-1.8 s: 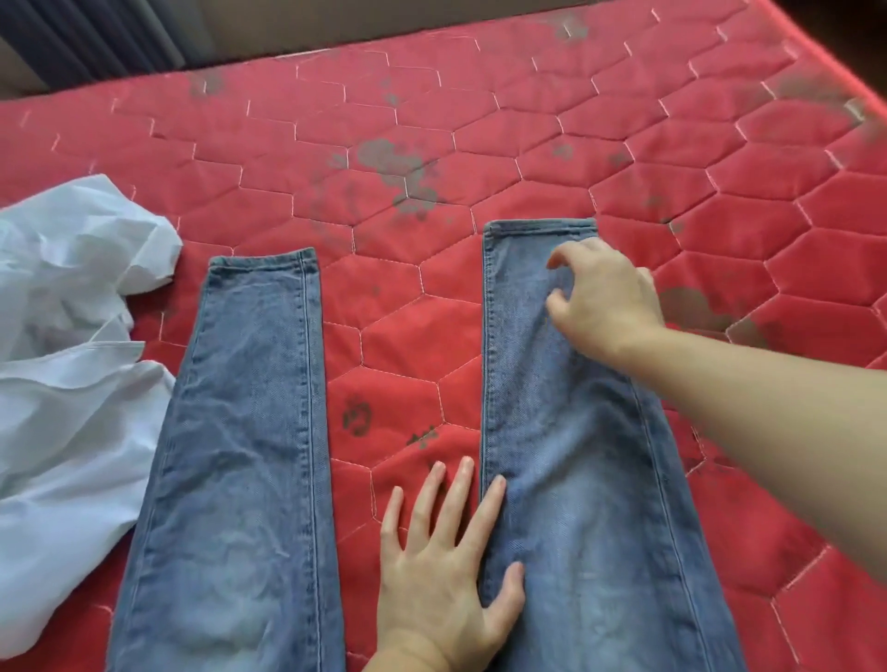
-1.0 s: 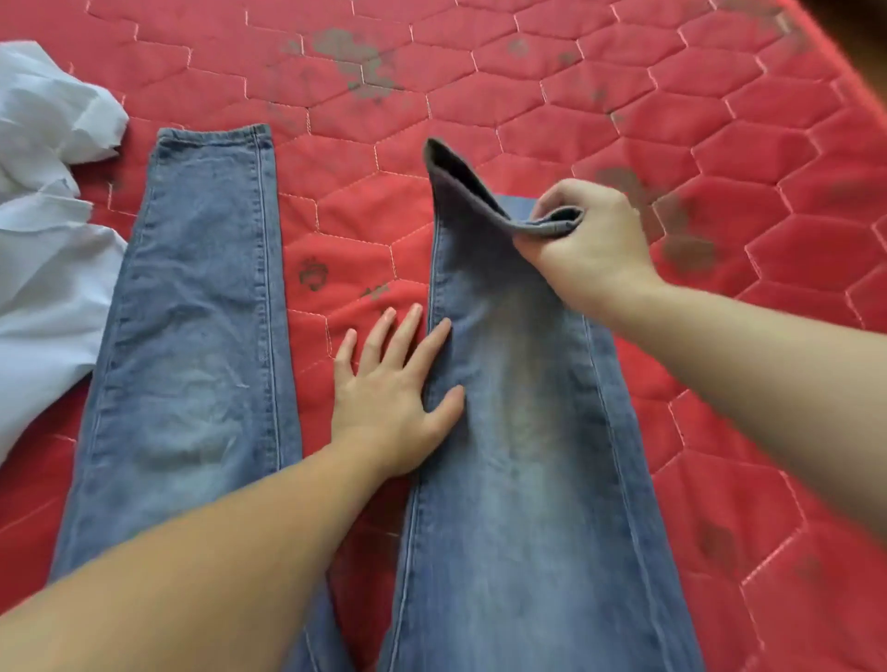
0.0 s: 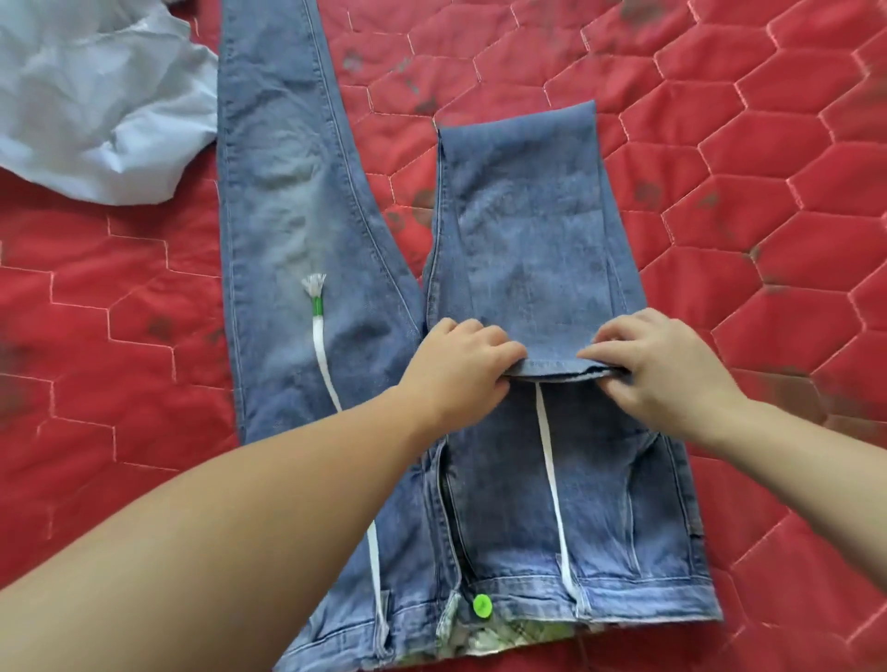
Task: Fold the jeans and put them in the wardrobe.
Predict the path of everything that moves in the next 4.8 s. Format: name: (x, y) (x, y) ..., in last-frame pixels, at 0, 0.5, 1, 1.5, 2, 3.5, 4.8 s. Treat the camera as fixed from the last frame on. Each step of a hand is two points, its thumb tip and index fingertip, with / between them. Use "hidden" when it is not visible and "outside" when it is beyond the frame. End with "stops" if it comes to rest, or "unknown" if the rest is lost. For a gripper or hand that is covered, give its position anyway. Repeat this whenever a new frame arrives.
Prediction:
blue jeans: (464, 409) (461, 354) (386, 311) (304, 164) (316, 251) (467, 385) (439, 365)
left hand: (494, 381)/(506, 372) (451, 321)/(459, 297) (278, 195)/(278, 167) (285, 218)/(271, 168) (273, 197)/(267, 164) (321, 508)/(329, 475) (304, 491)/(321, 486)
right hand: (606, 379)/(587, 365) (504, 337)/(503, 316) (328, 212)/(329, 188) outside (243, 63)/(248, 64) (392, 491)/(383, 465) (598, 452)/(592, 463)

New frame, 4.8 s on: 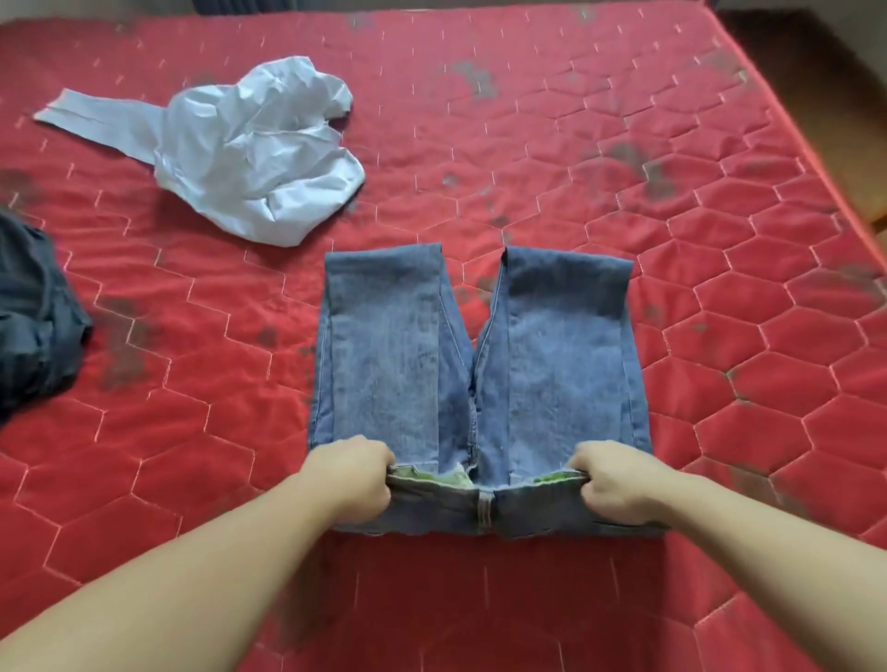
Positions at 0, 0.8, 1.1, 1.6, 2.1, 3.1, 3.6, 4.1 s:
blue jeans: (478, 409) (482, 307) (476, 316) (477, 301) (473, 310) (457, 287) (394, 304) (390, 308)
left hand: (372, 475)/(381, 477) (386, 231)/(390, 221) (435, 283)/(415, 252) (483, 306)/(478, 273) (510, 361)/(508, 336) (532, 288)/(531, 290) (349, 302)/(354, 307) (342, 258)/(344, 266)
right hand: (599, 489)/(593, 498) (543, 243)/(541, 231) (500, 273)/(511, 242) (493, 295)/(499, 264) (562, 363)/(576, 338) (494, 313)/(501, 303) (446, 341)/(452, 323) (410, 225)/(443, 217)

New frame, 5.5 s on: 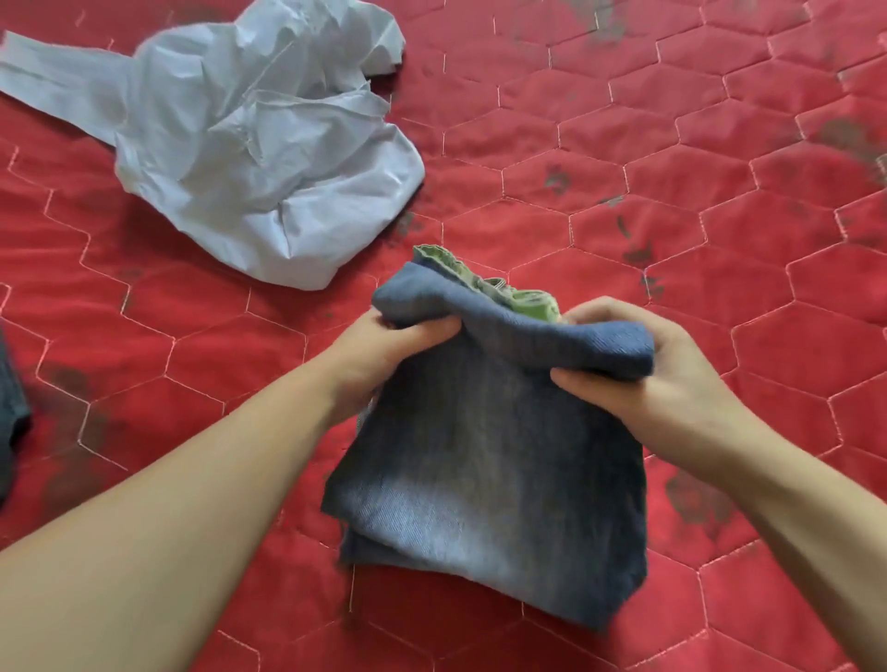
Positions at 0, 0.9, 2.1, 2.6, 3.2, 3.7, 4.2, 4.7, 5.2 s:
blue jeans: (496, 436) (479, 434) (480, 530) (512, 592) outside (515, 633) (530, 621) (510, 598) (515, 615)
left hand: (476, 331)/(468, 311) (464, 340)/(439, 280) (413, 574)/(411, 581) unknown
right hand: (542, 375)/(555, 349) (463, 322)/(461, 276) (562, 584)/(590, 542) unknown

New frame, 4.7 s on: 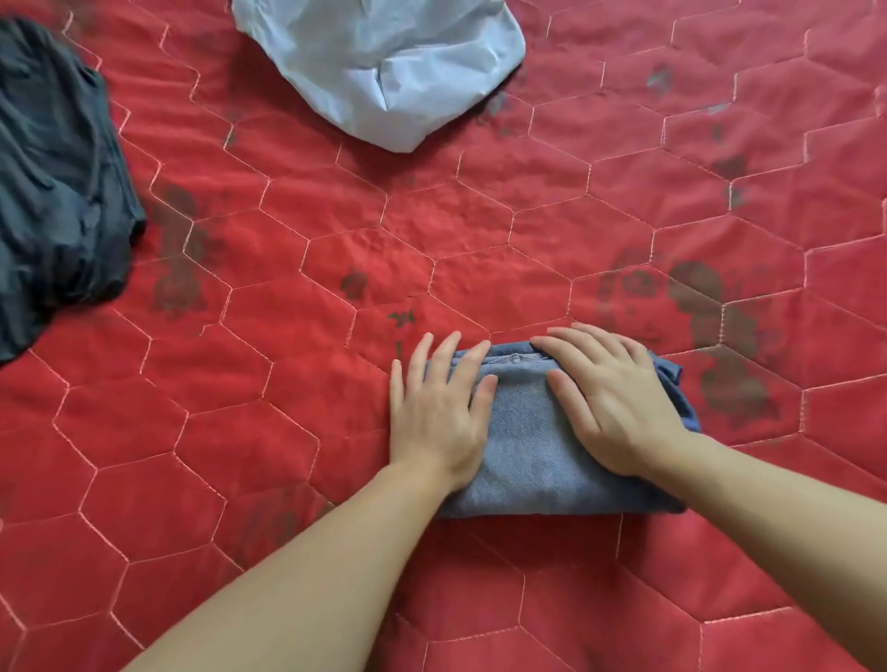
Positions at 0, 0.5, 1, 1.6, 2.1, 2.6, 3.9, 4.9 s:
blue jeans: (541, 430) (543, 441) (537, 500) (600, 389) hidden hidden hidden hidden
left hand: (488, 375)/(484, 340) (487, 409)/(418, 407) (476, 451)/(444, 499) (364, 297)/(392, 338) unknown
right hand: (551, 370)/(536, 344) (603, 401)/(657, 363) (597, 465)/(607, 498) (885, 305)/(694, 296) unknown

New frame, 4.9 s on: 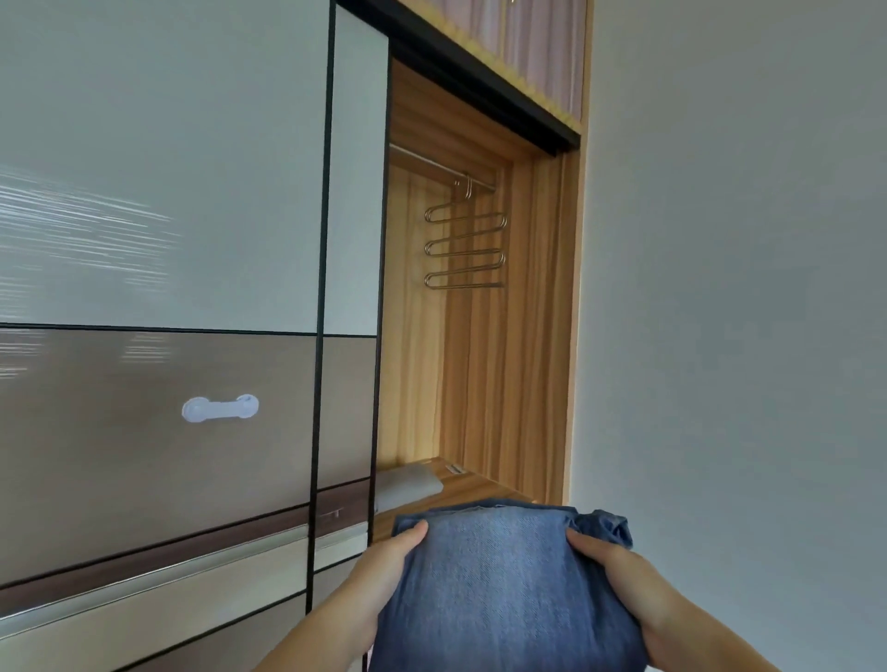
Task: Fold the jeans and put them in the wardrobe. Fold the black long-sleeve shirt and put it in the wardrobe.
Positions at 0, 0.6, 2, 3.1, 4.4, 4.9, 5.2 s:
blue jeans: (506, 589) (531, 513) (397, 478) (414, 452) hidden hidden hidden
left hand: (432, 526)/(442, 550) (473, 465)/(466, 488) (366, 464)/(359, 476) (433, 458)/(424, 444) outside unknown
right hand: (558, 537)/(555, 547) (558, 478)/(559, 487) (414, 455)/(415, 464) (455, 451)/(453, 432) outside unknown

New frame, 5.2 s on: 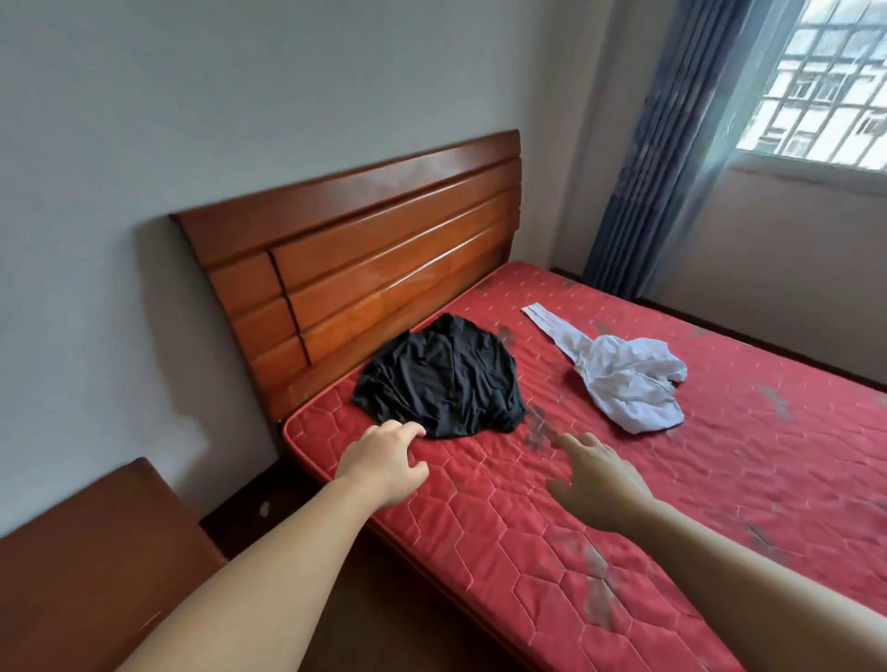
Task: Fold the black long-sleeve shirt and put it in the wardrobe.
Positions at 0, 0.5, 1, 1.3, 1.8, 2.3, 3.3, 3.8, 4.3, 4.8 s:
black long-sleeve shirt: (443, 381) (443, 381) (443, 381) (443, 381) (447, 377) (499, 441) (612, 342) (767, 372) (767, 373) (875, 401)
left hand: (428, 457)/(427, 426) (443, 384)/(442, 369) (442, 392)/(443, 378) (441, 433)/(440, 413) (429, 416)/(431, 418) (482, 480)/(487, 483) (577, 252)/(579, 262) outside (814, 225)/(828, 224) outside
right hand: (547, 476)/(550, 439) (534, 400)/(537, 390) (506, 404)/(507, 394) (475, 442)/(474, 428) (461, 412)/(460, 410) (553, 479)/(564, 487) (691, 317)/(699, 331) (812, 321)/(810, 289) (873, 328)/(865, 344) outside

